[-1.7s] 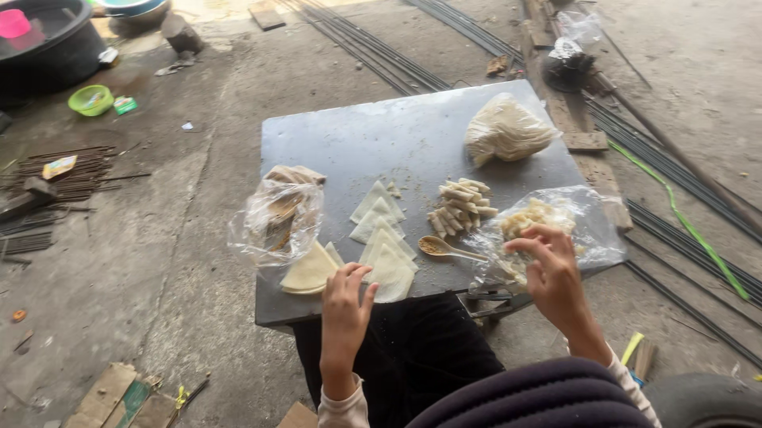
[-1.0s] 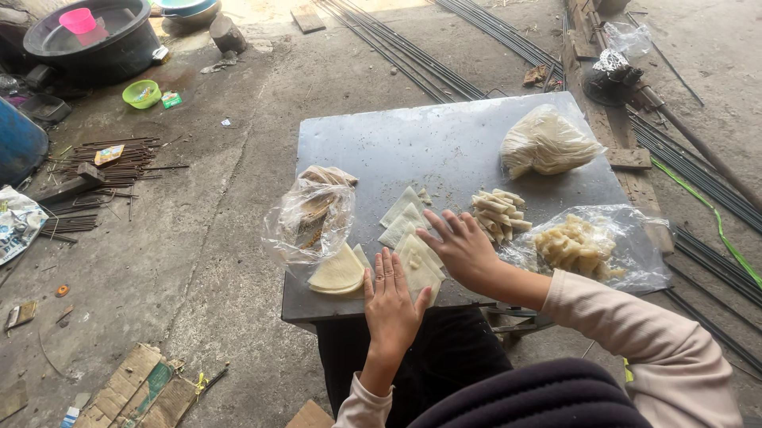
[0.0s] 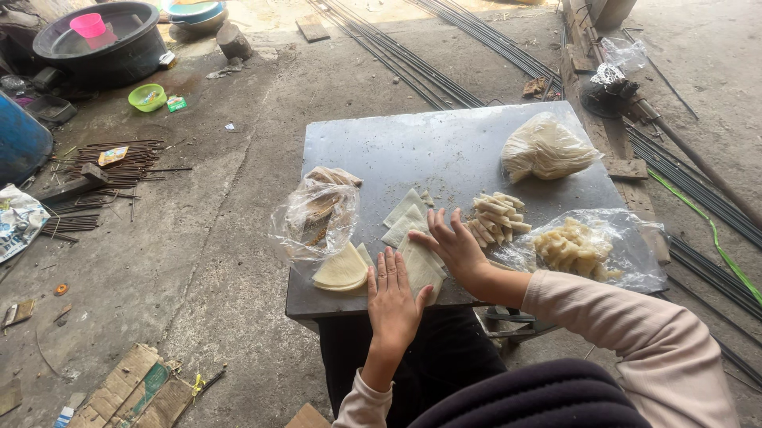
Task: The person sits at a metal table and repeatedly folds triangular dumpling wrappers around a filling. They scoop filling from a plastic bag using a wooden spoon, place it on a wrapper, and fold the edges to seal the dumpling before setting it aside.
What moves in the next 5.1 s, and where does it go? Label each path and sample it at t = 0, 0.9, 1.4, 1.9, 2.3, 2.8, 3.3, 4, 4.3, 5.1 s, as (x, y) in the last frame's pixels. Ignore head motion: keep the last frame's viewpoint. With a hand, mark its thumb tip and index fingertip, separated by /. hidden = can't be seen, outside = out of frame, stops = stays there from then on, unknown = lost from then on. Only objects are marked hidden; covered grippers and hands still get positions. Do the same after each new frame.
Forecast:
wooden spoon: (486, 258) (486, 258) (486, 258) (486, 258) (486, 258) (486, 258) (486, 258) (464, 272) (460, 264) (308, 201)
clear plastic bag of brown filling: (319, 216) (319, 216) (319, 216) (319, 216) (319, 216) (319, 216) (319, 216) (319, 216) (319, 216) (317, 198)
left hand: (432, 284)/(394, 252) (413, 256)/(396, 240) (406, 259)/(396, 240) (401, 269)/(392, 239) (402, 269)/(391, 239) (402, 271)/(392, 240) (399, 269)/(395, 239) (423, 299)/(418, 293) (392, 281)/(386, 270) (295, 193)/(288, 194)
right hand: (446, 258)/(407, 232) (447, 235)/(404, 207) (444, 200)/(407, 176) (442, 262)/(404, 242) (445, 237)/(411, 222) (442, 228)/(406, 204) (469, 225)/(478, 223) (479, 278)/(494, 268) (481, 263)/(491, 262) (338, 202)/(340, 200)

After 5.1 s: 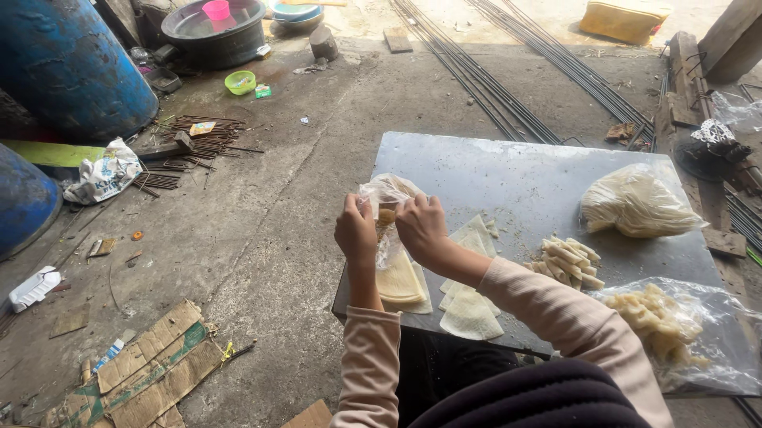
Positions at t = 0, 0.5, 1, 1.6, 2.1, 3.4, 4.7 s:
wooden spoon: (388, 215) (392, 208) (407, 216) (487, 325) (505, 338) (540, 323) (561, 332)
clear plastic bag of brown filling: (386, 209) (387, 212) (395, 217) (385, 225) stops
left hand: (366, 200)/(358, 199) (372, 204)/(367, 202) (373, 204)/(365, 198) (453, 347)/(456, 328) (453, 345)/(449, 340) (467, 345)/(475, 335) (466, 323)/(464, 318)
right hand: (406, 217)/(408, 215) (414, 206)/(418, 208) (420, 224)/(434, 226) (503, 330)/(510, 321) (516, 342)/(518, 331) (552, 332)/(559, 307) (481, 322)/(482, 320)

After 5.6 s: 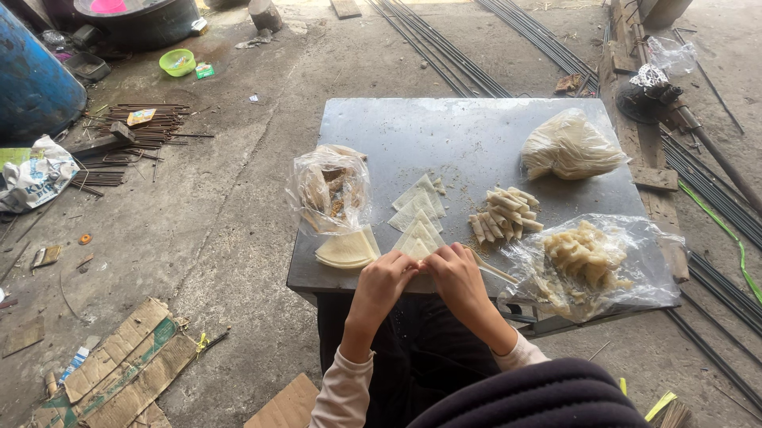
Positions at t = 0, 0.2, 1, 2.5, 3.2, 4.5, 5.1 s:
wooden spoon: (481, 263) (481, 263) (481, 263) (481, 263) (481, 263) (480, 266) (447, 272)
triangular dumpling wrapper: (418, 259) (420, 261) (421, 259) (421, 253) (418, 246) (566, 207) (566, 207)
triangular dumpling wrapper: (417, 239) (417, 239) (417, 239) (417, 239) (417, 239) (430, 271) (430, 265)
left hand: (418, 272)/(413, 267) (419, 267)/(413, 264) (419, 262)/(416, 258) (418, 261)/(417, 251) (416, 259)/(416, 241) (418, 288)/(415, 285) (417, 289)/(418, 282)
right hand: (425, 265)/(427, 263) (425, 270)/(428, 263) (427, 260)/(425, 256) (426, 259)/(428, 253) (431, 255)/(423, 242) (493, 267)/(498, 265) (469, 288)/(458, 270)

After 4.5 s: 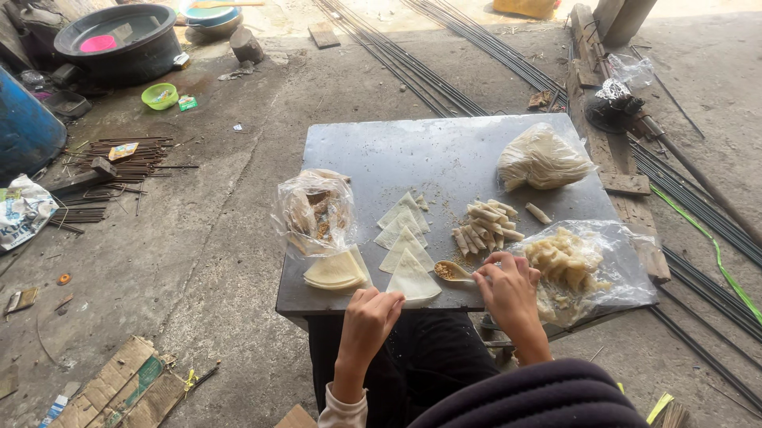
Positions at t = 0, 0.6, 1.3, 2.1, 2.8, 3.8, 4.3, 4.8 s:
wooden spoon: (458, 275) (424, 283) (440, 273) (451, 282) stops
triangular dumpling wrapper: (412, 283) (413, 278) (415, 279) (411, 280) (407, 272) (404, 266) stops
left hand: (402, 301)/(400, 298) (401, 302)/(402, 295) (409, 308)/(408, 287) (405, 307)/(407, 290) (404, 286)/(404, 277) (403, 279)/(401, 273) (401, 272)/(397, 268) (400, 268)/(396, 264)
right hand: (474, 275)/(479, 274) (452, 298)/(439, 281) (455, 289)/(459, 275) (419, 306)/(420, 286) (412, 281)/(413, 276) (412, 280)/(408, 272) (408, 272)/(405, 267) (407, 269)/(404, 261)

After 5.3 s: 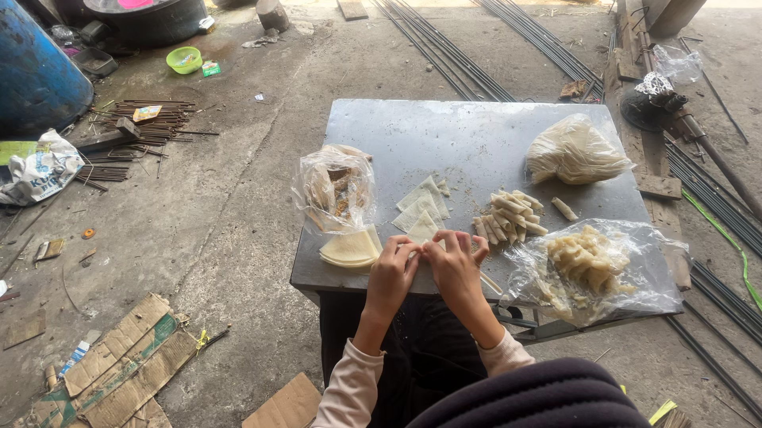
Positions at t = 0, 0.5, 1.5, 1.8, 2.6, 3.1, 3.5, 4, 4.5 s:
wooden spoon: (483, 277) (483, 277) (483, 277) (473, 274) (345, 180) (343, 172) (439, 225) (446, 251) (481, 244)
left hand: (419, 257)/(416, 248) (419, 258)/(416, 248) (419, 264)/(419, 254) (418, 260)/(415, 257) (402, 251)/(400, 241) (400, 256)/(402, 239) (401, 252)/(401, 239) (406, 253)/(405, 240) (409, 253)/(409, 237)
right hand: (428, 253)/(426, 246) (430, 253)/(428, 244) (518, 213)/(532, 199) (486, 280)/(498, 270) (374, 175)/(371, 173) (377, 171)/(369, 172) (475, 231)/(462, 227) (461, 272)/(450, 257) (475, 262)/(482, 253)

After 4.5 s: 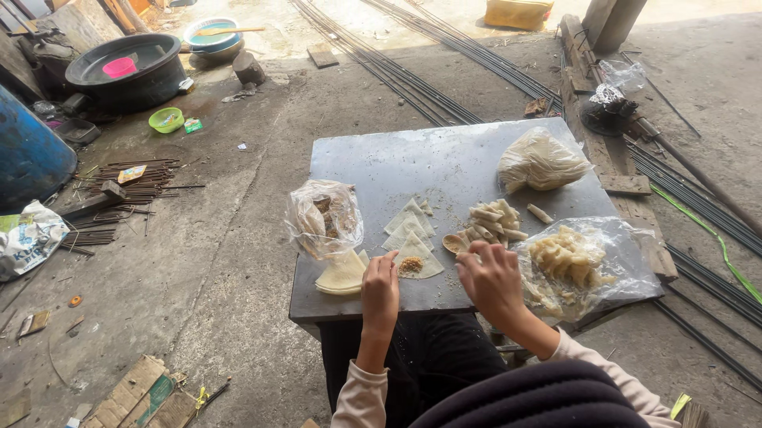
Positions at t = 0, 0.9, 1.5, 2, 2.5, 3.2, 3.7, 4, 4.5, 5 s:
triangular dumpling wrapper: (416, 259) (415, 256) (414, 253) (410, 281) (408, 278) (406, 277) (405, 273) (405, 272) (404, 270) (401, 267)
left hand: (397, 266)/(396, 251) (409, 263)/(409, 249) (410, 269)/(410, 262) (406, 294)/(403, 290) (409, 296)/(406, 286) (406, 286)/(403, 280) (405, 280)/(405, 272) (404, 280)/(404, 274) (403, 273)/(401, 266) (399, 273)/(396, 262)
right hand: (458, 266)/(463, 258) (424, 267)/(423, 250) (421, 279)/(416, 260) (418, 295)/(419, 291) (412, 285)/(413, 279) (418, 286)/(408, 277) (418, 282)/(409, 274) (419, 282)/(411, 271) (415, 277)/(409, 270) (411, 270)/(405, 264)

